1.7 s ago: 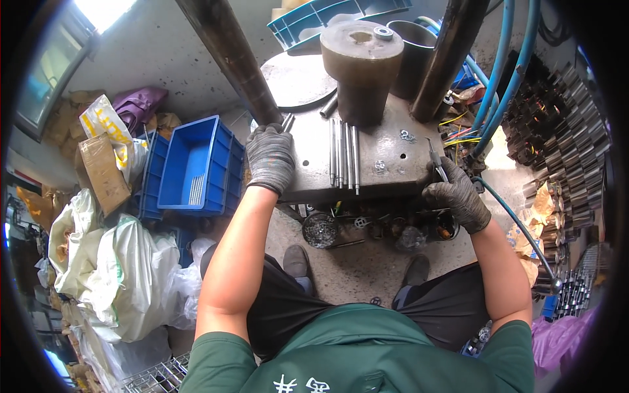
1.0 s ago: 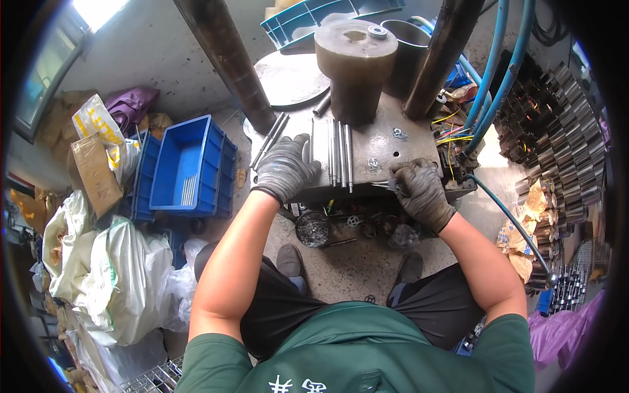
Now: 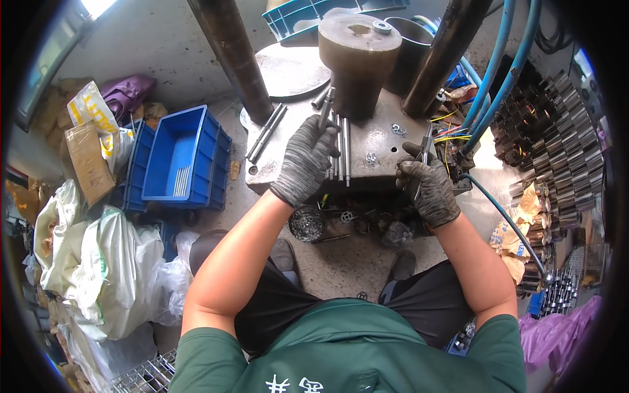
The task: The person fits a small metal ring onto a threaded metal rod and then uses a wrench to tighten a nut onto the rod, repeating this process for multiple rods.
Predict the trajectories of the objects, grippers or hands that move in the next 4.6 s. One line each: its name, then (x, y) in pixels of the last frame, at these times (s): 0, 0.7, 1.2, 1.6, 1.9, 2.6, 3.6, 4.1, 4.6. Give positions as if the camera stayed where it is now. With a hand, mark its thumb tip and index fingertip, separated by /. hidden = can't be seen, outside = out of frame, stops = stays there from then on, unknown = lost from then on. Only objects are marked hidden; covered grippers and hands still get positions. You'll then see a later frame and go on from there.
metal circlip pliers: (426, 154) (410, 165) (408, 143) (402, 147) (381, 165) (415, 146) (392, 188) (386, 188) (412, 181)
steel rod with stepped end: (325, 114) (385, 157) (348, 138) (333, 141) (331, 140) (357, 142) (381, 166) (374, 158) (340, 129)
left hand: (335, 130)/(338, 130) (379, 180)/(382, 171) (368, 155)/(363, 152) (353, 150)/(351, 150) (349, 152)/(346, 150) (348, 158)/(357, 158) (359, 174)/(373, 163) (350, 173)/(368, 158) (342, 146)/(350, 126)
right hand: (405, 164)/(404, 149) (394, 179)/(392, 152) (406, 157)/(410, 134) (410, 176)/(402, 136) (406, 181)/(389, 153) (416, 165)/(415, 140) (403, 209)/(388, 182) (393, 208)/(381, 175) (417, 193)/(413, 177)

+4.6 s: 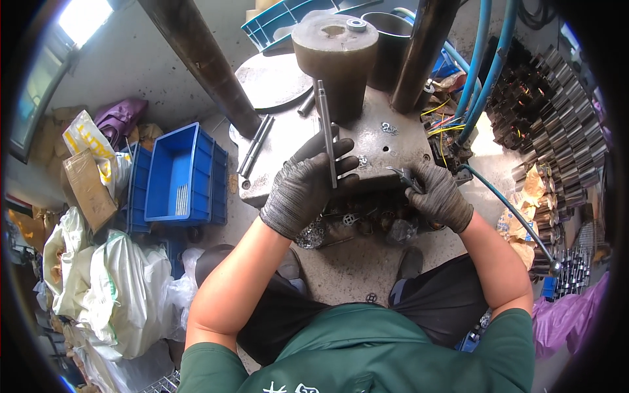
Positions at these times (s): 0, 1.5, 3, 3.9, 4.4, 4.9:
metal circlip pliers: (407, 179) (416, 156) (405, 158) (397, 186) (394, 188) (425, 155)
steel rod with stepped end: (327, 135) (370, 157) (348, 140) (375, 175) (362, 180) (263, 134)
left hand: (328, 153)/(337, 131) (382, 181)/(379, 175) (346, 158)/(352, 147) (362, 180)/(370, 170) (353, 171)/(368, 170) (277, 150)/(282, 129)
right hand: (413, 191)/(407, 175) (390, 174)/(393, 164) (414, 177)/(403, 153) (413, 206)/(397, 179) (400, 213)/(381, 180) (424, 179)/(411, 159)

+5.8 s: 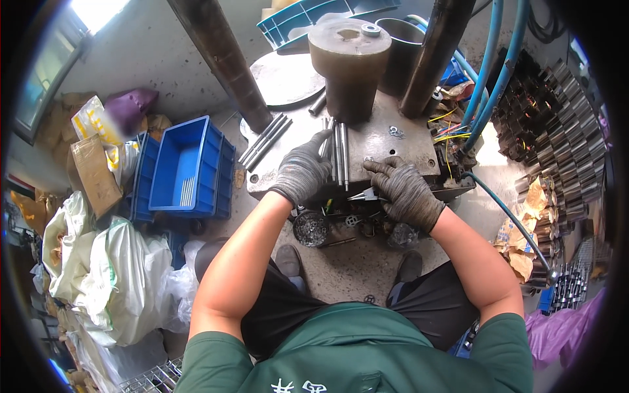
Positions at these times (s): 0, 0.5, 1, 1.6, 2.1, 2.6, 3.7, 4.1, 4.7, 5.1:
metal circlip pliers: (371, 195) (390, 175) (390, 179) (379, 189) (406, 165) (409, 163) (390, 167) (415, 161) (404, 184) (386, 193)
steel rod with stepped end: (325, 140) (261, 137) (277, 135) (270, 124) (340, 162) (335, 157) (321, 149) (348, 161) (357, 177) (354, 178)
left hand: (323, 160)/(327, 134) (296, 134)/(302, 127) (308, 143)/(301, 140) (307, 130)/(316, 123) (366, 178)/(365, 171) (368, 176)/(368, 176) (344, 158)/(349, 164) (348, 170)/(352, 165) (353, 178)/(365, 167) (354, 180)/(370, 166)
right hand: (383, 198)/(375, 181) (401, 180)/(394, 165) (395, 186)/(393, 173) (386, 189)/(383, 176) (382, 179)/(385, 170) (395, 173)/(385, 160) (406, 184)/(393, 158) (419, 177)/(413, 150) (411, 202)/(400, 175) (398, 212)/(381, 184)

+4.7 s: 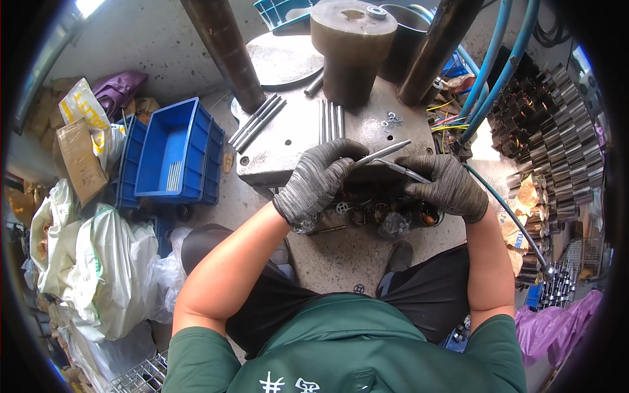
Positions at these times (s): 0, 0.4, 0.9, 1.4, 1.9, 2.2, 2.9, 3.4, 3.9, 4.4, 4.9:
metal circlip pliers: (403, 171) (384, 180) (383, 177) (391, 155) (371, 175) (395, 152) (398, 154) (381, 165) (380, 164) (417, 144) (406, 174)
steel rod with stepped end: (376, 155) (376, 155) (355, 140) (331, 110) (316, 121) (332, 119) (344, 127) (332, 122) (331, 123) (369, 136) (382, 158)
left hand: (351, 163)/(363, 152) (352, 164)/(369, 151) (333, 144)/(356, 138) (332, 140)/(338, 120) (325, 142)/(328, 126) (340, 148)/(343, 140) (358, 159)/(353, 152) (348, 154)/(342, 149) (348, 154)/(342, 150) (351, 152)/(358, 143) (362, 168)/(371, 152)
right hand: (410, 190)/(399, 162) (396, 200)/(379, 171) (390, 203)/(368, 177) (401, 164)/(394, 148) (380, 178)/(378, 164) (383, 169)/(388, 161) (398, 184)/(390, 149) (404, 185)/(389, 151) (403, 182)/(388, 150) (421, 162)/(417, 137) (414, 193)/(403, 166)

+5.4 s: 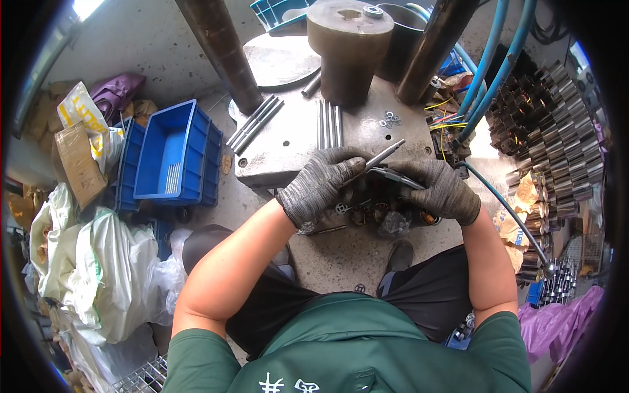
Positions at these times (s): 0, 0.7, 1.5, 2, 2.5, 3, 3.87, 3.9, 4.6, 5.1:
metal circlip pliers: (395, 177) (411, 156) (390, 148) (375, 164) (401, 151) (419, 145) (394, 146) (393, 148) (381, 157) (406, 146)
steel rod with stepped end: (376, 160) (350, 134) (273, 127) stops
steel rod with stepped end: (319, 127) (319, 127) (319, 127) (301, 120) (272, 108) (331, 112) (345, 125) (340, 123) (323, 126) (351, 123)
left hand: (366, 165)/(371, 164) (349, 154)/(356, 151) (317, 140)/(311, 122) (309, 148)/(305, 126) (284, 114)/(279, 92) (342, 135)/(345, 134) (369, 148)/(368, 147) (366, 145)/(365, 145) (351, 140)/(348, 144) (345, 144)/(352, 150)
right hand: (407, 196)/(390, 167) (413, 185)/(397, 162) (394, 157)/(392, 139) (380, 170)/(378, 153) (391, 161)/(394, 155) (396, 163)/(397, 130) (397, 175)/(387, 145) (397, 178)/(388, 144) (405, 177)/(389, 146) (410, 165)/(404, 139)

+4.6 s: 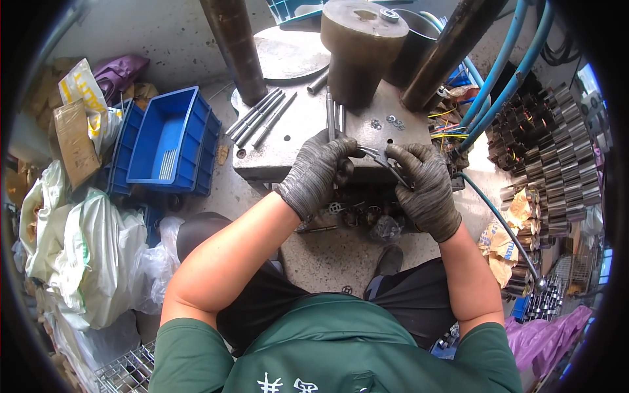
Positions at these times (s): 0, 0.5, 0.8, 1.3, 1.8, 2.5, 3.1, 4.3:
metal circlip pliers: (382, 160) (407, 151) (419, 149) (404, 176) (389, 181) (382, 178) (385, 162) (397, 148)
steel rod with stepped end: (331, 123) (358, 122) (374, 138) (391, 155) (382, 156) (374, 145) (342, 113) (330, 108)
left hand: (354, 141)/(350, 144) (347, 144)/(353, 150) (355, 156)/(356, 153) (367, 162)/(373, 153) (353, 166)/(371, 154) (346, 152)/(364, 142) (339, 129)/(341, 113) (337, 134)/(343, 121)
right hand: (404, 182)/(391, 150) (410, 170)/(406, 144) (419, 167)/(417, 143) (410, 197)/(401, 166) (398, 205)/(382, 175) (386, 202)/(374, 168) (397, 174)/(391, 154) (389, 158)/(395, 151)

